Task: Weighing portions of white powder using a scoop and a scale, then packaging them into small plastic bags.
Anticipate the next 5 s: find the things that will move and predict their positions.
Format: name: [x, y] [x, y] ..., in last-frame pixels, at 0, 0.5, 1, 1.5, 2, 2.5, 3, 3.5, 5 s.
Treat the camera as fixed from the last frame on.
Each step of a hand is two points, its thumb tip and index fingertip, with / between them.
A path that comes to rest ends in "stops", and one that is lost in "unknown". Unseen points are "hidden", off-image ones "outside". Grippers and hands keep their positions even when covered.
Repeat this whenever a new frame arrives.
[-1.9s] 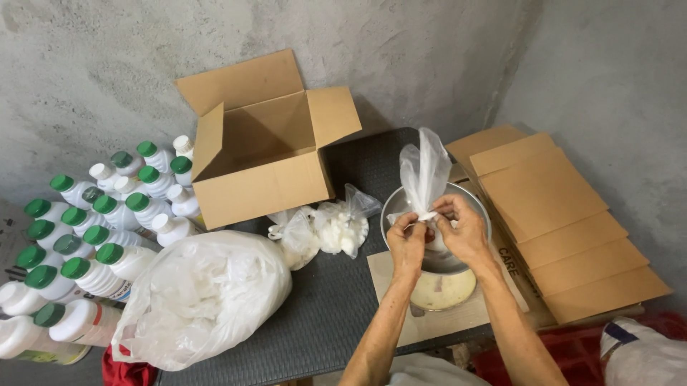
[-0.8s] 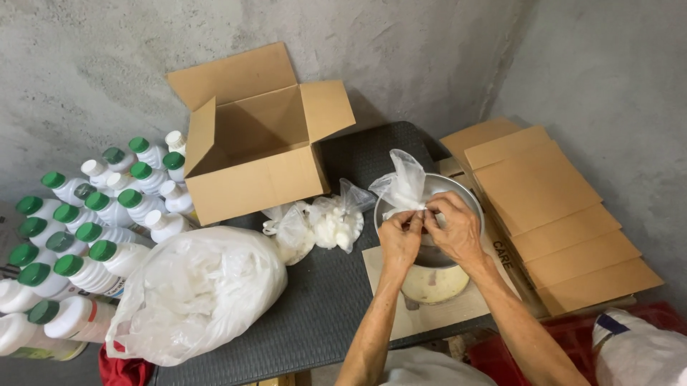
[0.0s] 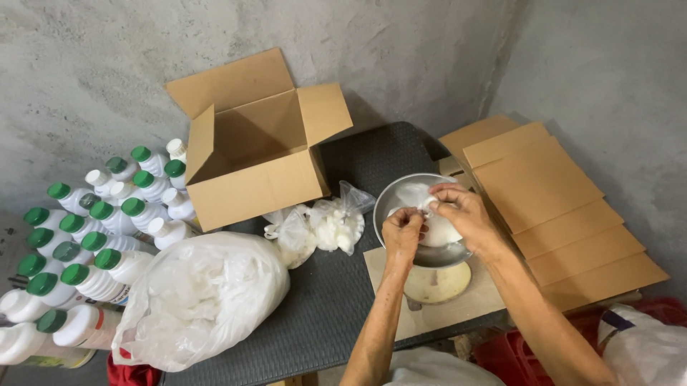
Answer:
small knotted plastic bag of white powder: [435, 223] [439, 224] [444, 211] [435, 218] [353, 300] [326, 277] [291, 241] [281, 230] [281, 230]
large white plastic bag of bags: [202, 299] [202, 299] [202, 299] [202, 299] [202, 299] [202, 299] [202, 299] [201, 291] [222, 279]
left hand: [419, 213]/[424, 216] [434, 220]/[427, 217] [438, 204]/[430, 200] [432, 194]/[423, 185] [342, 275]/[336, 267] [302, 271]/[298, 247] [305, 272]/[299, 251] [222, 308]/[219, 297] [261, 293]/[257, 291]
right hand: [434, 209]/[431, 206] [426, 202]/[426, 203] [446, 194]/[446, 175] [431, 213]/[426, 198] [359, 289]/[360, 288] [334, 263]/[340, 264] [310, 249]/[308, 240] [274, 267]/[270, 264] [261, 243]/[266, 220]

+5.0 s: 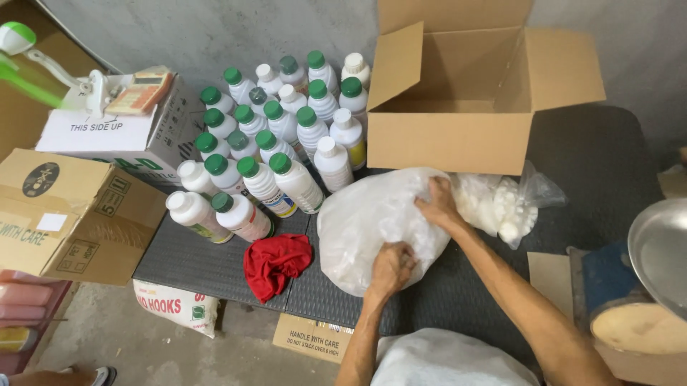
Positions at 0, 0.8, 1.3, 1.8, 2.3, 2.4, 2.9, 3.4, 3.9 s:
large white plastic bag of bags: [384, 229] [375, 238] [379, 233] [375, 230] [373, 236] [370, 239] [355, 246] stops
small clear plastic bag: hidden hidden hidden [392, 214] [340, 201] [341, 198] [366, 193] [423, 223] [511, 263]
left hand: [409, 256]/[404, 252] [379, 246]/[373, 229] [364, 236]/[349, 221] [385, 222]/[378, 202] [323, 211]/[323, 201] [320, 213]/[319, 201] [346, 203]/[358, 181] [391, 232]/[408, 206] [419, 251]/[434, 251]
right hand: [415, 200]/[428, 177] [401, 222]/[396, 217] [419, 214]/[432, 202] [397, 200]/[402, 190] [402, 232]/[402, 225] [397, 245]/[403, 235] [420, 223]/[411, 215] [482, 226]/[455, 212] [603, 275]/[597, 243]

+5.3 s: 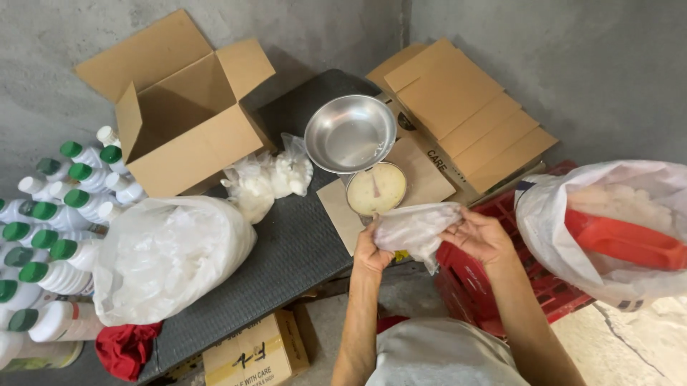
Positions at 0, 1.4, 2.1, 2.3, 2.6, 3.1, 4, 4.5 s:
small clear plastic bag: [416, 228] [421, 233] [422, 230] [423, 229] [427, 225] [423, 221] [410, 215] [352, 147]
left hand: [378, 218]/[391, 213] [368, 212]/[380, 212] [372, 214]/[380, 212] [371, 209]/[382, 205] [399, 231]/[398, 222] [372, 214]/[379, 206] [365, 221]/[367, 216] [305, 162]/[299, 144]
right hand: [463, 208]/[454, 206] [450, 232]/[448, 233] [456, 218]/[446, 216] [455, 241]/[451, 228] [473, 202]/[465, 200] [462, 223]/[458, 206] [453, 207]/[448, 195] [388, 138]/[364, 101]

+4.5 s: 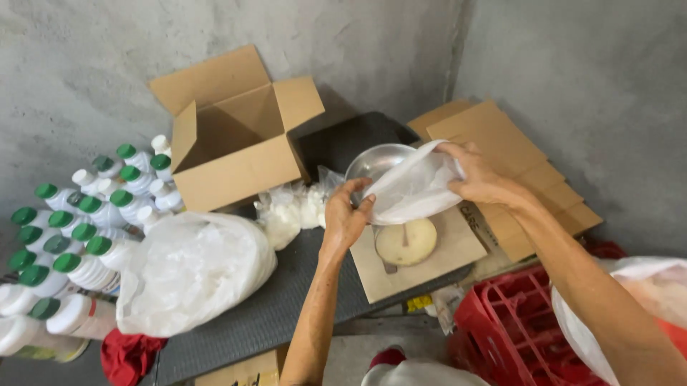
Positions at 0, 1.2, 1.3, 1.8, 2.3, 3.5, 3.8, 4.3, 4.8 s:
small clear plastic bag: [413, 187] [373, 177] stops
red plastic scoop: [674, 336] [674, 336] [674, 336] [674, 336] [644, 329] [666, 354] [672, 354] [678, 353] [660, 351]
left hand: [373, 196]/[369, 178] [344, 191]/[361, 176] [348, 186]/[365, 170] [435, 175]/[446, 164] [577, 323]/[554, 267] [557, 335]/[524, 310] [570, 349]/[575, 357] [574, 344]/[569, 353] [565, 359]/[542, 345]
right hand: [454, 185]/[436, 146] [403, 180]/[381, 161] [394, 179]/[384, 159] [603, 298]/[602, 292] [628, 330]/[639, 315] [661, 347]/[656, 341] [666, 345]/[665, 344] [678, 348]/[673, 341] [657, 347]/[657, 338]

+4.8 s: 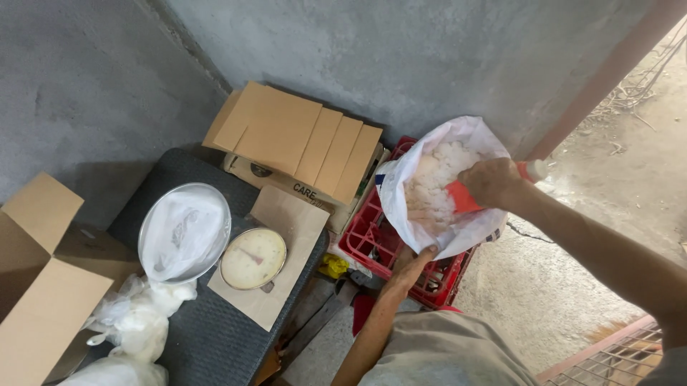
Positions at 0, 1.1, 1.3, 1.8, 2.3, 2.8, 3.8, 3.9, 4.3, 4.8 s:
red plastic scoop: [479, 190] [434, 191] [436, 194] [429, 189] [456, 175] [470, 200] [454, 211] [452, 210] [433, 195] [431, 191]
left hand: [435, 248]/[423, 244] [414, 228]/[381, 210] [416, 214]/[373, 193] [408, 219]/[385, 194] [412, 227]/[381, 219] [413, 244]/[398, 226] [418, 234]/[413, 213] [422, 230]/[410, 208] [421, 231]/[405, 211] [411, 201]/[369, 185]
right hand: [475, 190]/[472, 182] [435, 199]/[442, 183] [440, 196]/[443, 186] [414, 214]/[435, 191] [447, 177]/[447, 171] [475, 205]/[471, 196] [454, 218]/[459, 207] [453, 218]/[459, 205] [429, 203]/[436, 191] [432, 197]/[442, 185]

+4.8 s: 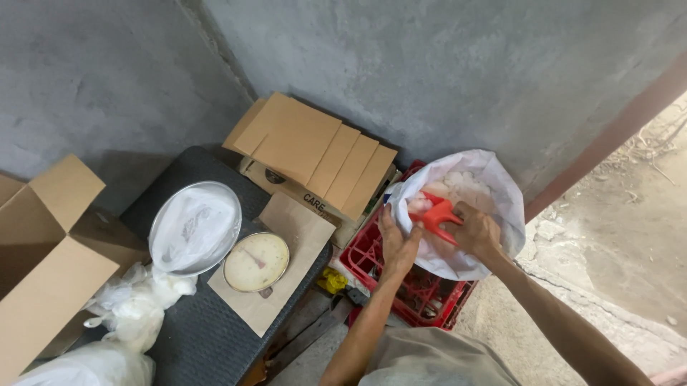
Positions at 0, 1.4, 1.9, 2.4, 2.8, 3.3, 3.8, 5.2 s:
small clear plastic bag: [195, 228] [195, 228] [195, 228] [195, 228] [203, 226] [187, 240] [192, 243] [190, 249]
red plastic scoop: [442, 218] [489, 222] [509, 198] [426, 187] [334, 175] [209, 219] [179, 226] [165, 221]
left hand: [420, 225]/[382, 203] [431, 187]/[432, 184] [430, 221]/[441, 201] [366, 211]/[360, 197] [179, 251]/[163, 242] [152, 256]/[144, 254] [144, 247]/[138, 245] [136, 246]/[137, 242]
right hand: [441, 225]/[453, 215] [491, 238]/[506, 233] [517, 217]/[538, 210] unknown

